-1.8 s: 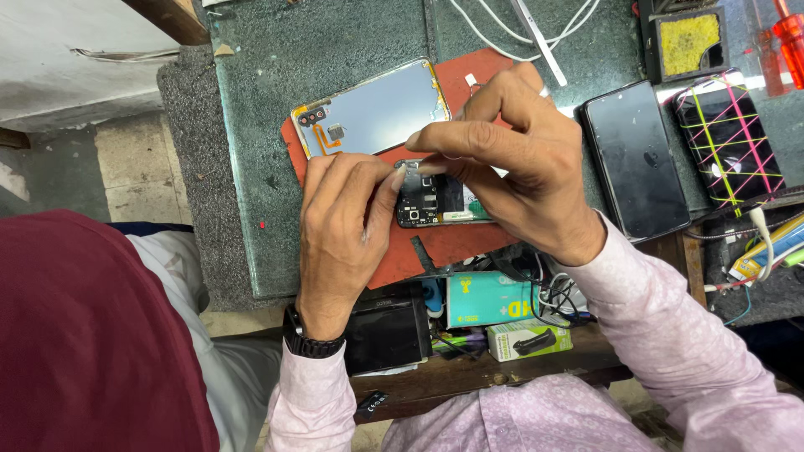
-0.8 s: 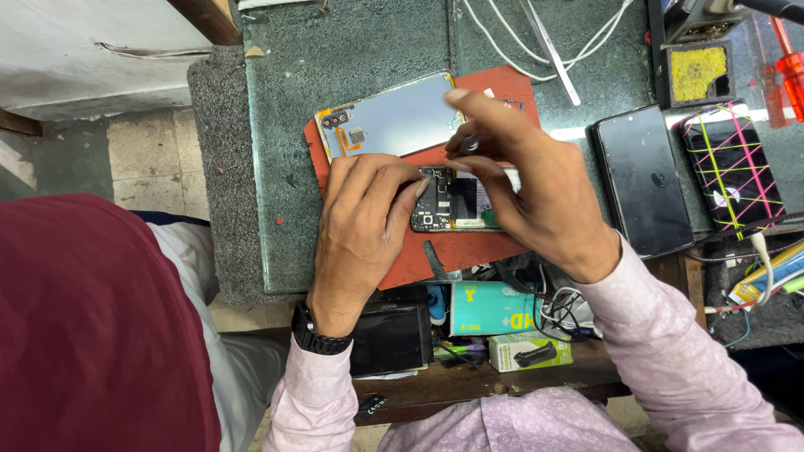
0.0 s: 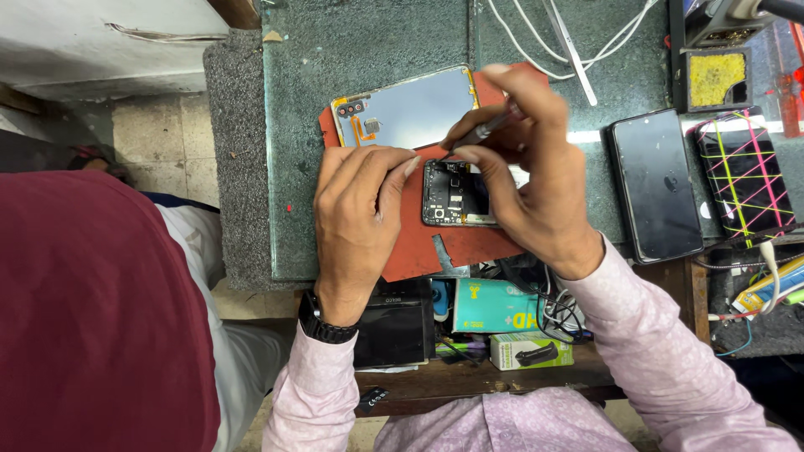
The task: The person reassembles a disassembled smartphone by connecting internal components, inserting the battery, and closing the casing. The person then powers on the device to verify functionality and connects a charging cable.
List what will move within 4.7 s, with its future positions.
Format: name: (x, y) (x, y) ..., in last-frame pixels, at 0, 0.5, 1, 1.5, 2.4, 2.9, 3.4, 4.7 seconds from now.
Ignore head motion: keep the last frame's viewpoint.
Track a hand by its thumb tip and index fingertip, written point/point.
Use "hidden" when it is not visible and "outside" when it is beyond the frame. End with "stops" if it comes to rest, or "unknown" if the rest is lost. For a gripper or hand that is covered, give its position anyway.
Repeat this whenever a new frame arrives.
opened black smartphone: (475, 196) (466, 204) (471, 206) (474, 200) (473, 201) (476, 209) (471, 210) (497, 199)
precision screwdriver with red cap: (482, 131) (447, 144) hidden hidden (440, 141) (436, 140) (433, 138) (459, 178)
right hand: (467, 146)/(501, 80) (438, 160)/(435, 100) (430, 155)/(417, 123) (446, 137)/(413, 107) (469, 155)/(412, 94) (448, 159)/(416, 129) (458, 158)/(413, 87) (468, 197)/(446, 127)

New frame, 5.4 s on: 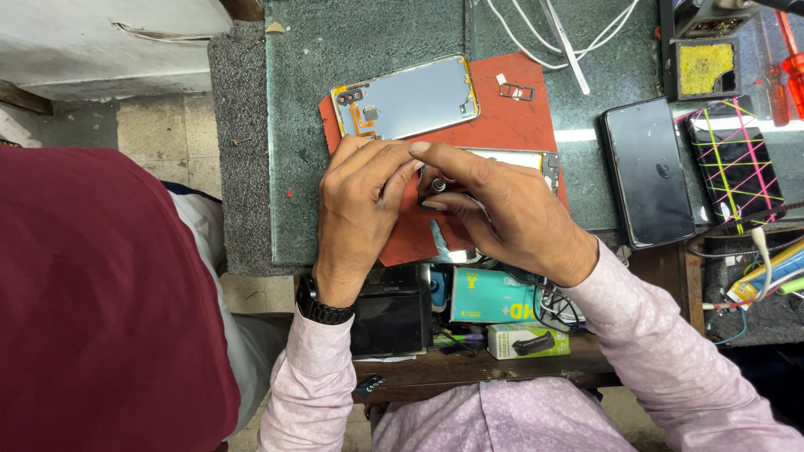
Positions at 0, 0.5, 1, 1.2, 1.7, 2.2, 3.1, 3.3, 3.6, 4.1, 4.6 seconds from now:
opened black smartphone: (509, 163) (531, 167) (531, 167) (535, 167) (535, 169) (539, 167) (484, 184) (519, 190) stops
precision screwdriver with red cap: (437, 183) hidden hidden hidden hidden hidden (478, 128) (519, 129) (560, 175) (537, 201) (522, 203)
left hand: (413, 162)/(414, 147) (419, 170)/(423, 151) (417, 174)/(424, 153) (419, 175)/(424, 154) (421, 173)/(416, 147) (410, 170)/(421, 152) (428, 162)/(422, 150) (419, 153)/(417, 143) (417, 133)/(418, 122) (410, 129)/(416, 107) (408, 134)/(404, 125)
right hand: (450, 204)/(425, 142) (438, 213)/(395, 197) (452, 218)/(399, 170) (440, 227)/(390, 202) (449, 214)/(400, 177) (447, 202)/(402, 165) (463, 141)/(485, 75) (499, 139)/(549, 86) (542, 179)/(591, 152) (520, 204)/(564, 166) (512, 208)/(542, 178)

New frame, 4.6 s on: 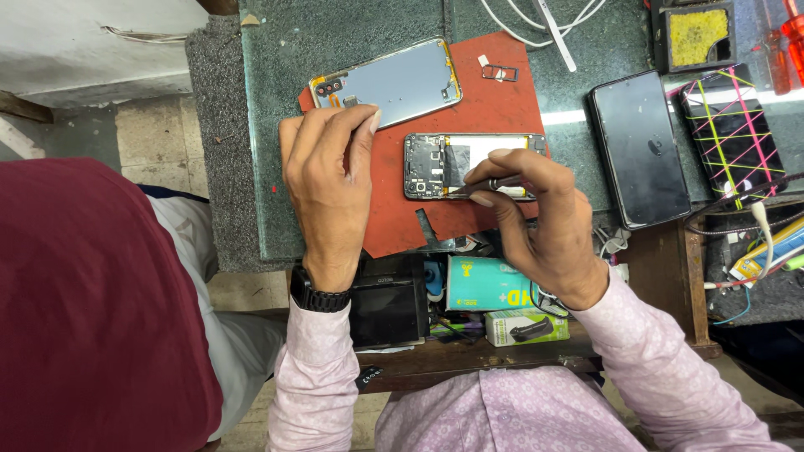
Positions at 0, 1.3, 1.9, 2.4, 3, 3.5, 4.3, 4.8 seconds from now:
precision screwdriver with red cap: (491, 185) hidden hidden hidden (483, 129) (523, 104) (522, 144) (519, 142)
black motherboard cover plate: (426, 166) (426, 166) (426, 166) (426, 166) (426, 166) (426, 166) (453, 162) (401, 145)
left hand: (373, 121)/(368, 111) (381, 130)/(379, 120) (384, 130)/(381, 121) (384, 131)/(381, 121) (409, 144)/(394, 124) (397, 132)/(392, 116) (478, 189)/(447, 145) (398, 147)/(391, 157)
right hand: (484, 190)/(506, 157) (451, 201)/(416, 171) (452, 203)/(420, 173) (440, 200)/(410, 175) (466, 156)/(487, 83) (488, 121)/(556, 78) (510, 156)/(555, 126) (516, 150)/(556, 123)

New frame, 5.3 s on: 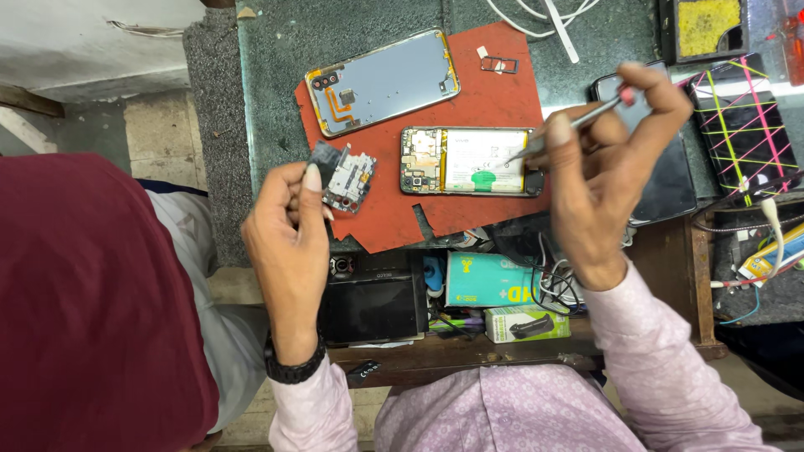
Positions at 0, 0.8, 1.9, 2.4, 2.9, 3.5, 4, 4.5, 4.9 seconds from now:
opened black smartphone: (470, 161) (465, 161) (500, 138) (504, 137) (505, 140) (516, 147) (517, 151) (513, 153) (510, 155)
precision screwdriver with red cap: (572, 126) (551, 74) stops
left hand: (315, 175)/(318, 177) (324, 181)/(324, 152) (489, 158)/(493, 131) (495, 157)/(493, 130) (496, 162)/(494, 135) (501, 170)/(502, 144) (502, 172)/(502, 145) (499, 174)/(499, 147) (497, 175)/(499, 146)
right hand: (554, 116)/(621, 80) (490, 201)/(507, 120) (536, 140)/(555, 116) (542, 141)/(564, 112) (542, 143)/(561, 128) (569, 125)/(581, 99) (560, 138)/(567, 102) (553, 143)/(558, 105) (541, 147)/(558, 100)

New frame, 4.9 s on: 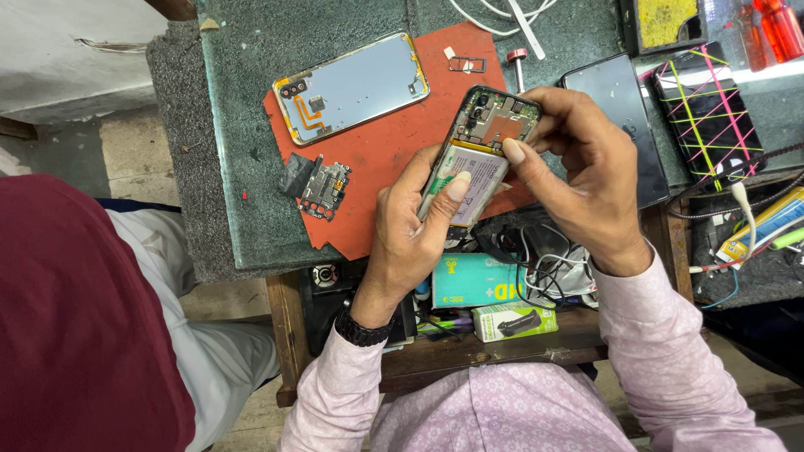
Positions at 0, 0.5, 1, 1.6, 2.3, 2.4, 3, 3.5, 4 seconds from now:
opened black smartphone: (477, 158) (476, 155) (479, 157) (467, 163) (471, 142) (471, 141) (468, 147) (462, 155) (465, 165)
left hand: (463, 180)/(466, 149) (460, 176)/(468, 146) (463, 177)/(466, 148) (477, 172)/(463, 139) (484, 149)/(461, 122) (483, 151)/(461, 124) (478, 150)/(460, 124) (476, 145)/(458, 125) (483, 151)/(460, 131)
right hand: (508, 149)/(521, 100) (517, 140)/(513, 93) (514, 148)/(517, 101) (517, 138)/(551, 98) (510, 131)/(520, 110) (510, 132)/(515, 109) (509, 146)/(513, 132) (503, 155)/(521, 130) (509, 149)/(533, 121)

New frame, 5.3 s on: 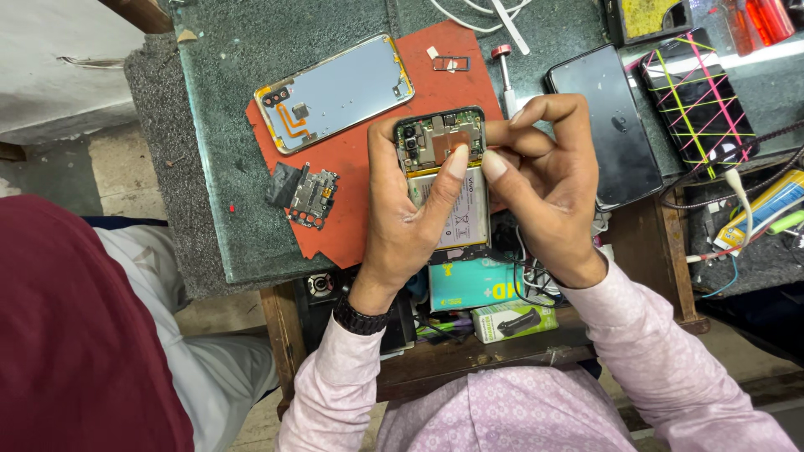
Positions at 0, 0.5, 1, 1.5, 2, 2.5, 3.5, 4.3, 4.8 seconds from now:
opened black smartphone: (443, 182) (448, 181) (451, 180) (451, 177) (452, 180) (457, 179) (459, 181) (450, 98) (446, 84)
left hand: (461, 159)/(429, 126) (465, 163)/(432, 134) (470, 171)/(436, 134) (465, 168)/(435, 132) (467, 170)/(439, 130) (472, 168)/(432, 101) (472, 175)/(447, 92) (395, 149)/(336, 56) (471, 166)/(388, 69)
right hand: (496, 164)/(526, 129) (485, 165)/(531, 139) (486, 163)/(534, 137) (488, 162)/(513, 93) (486, 160)/(488, 102) (500, 139)/(480, 89) (478, 151)/(475, 107) (492, 159)/(492, 117) (477, 158)/(490, 112)

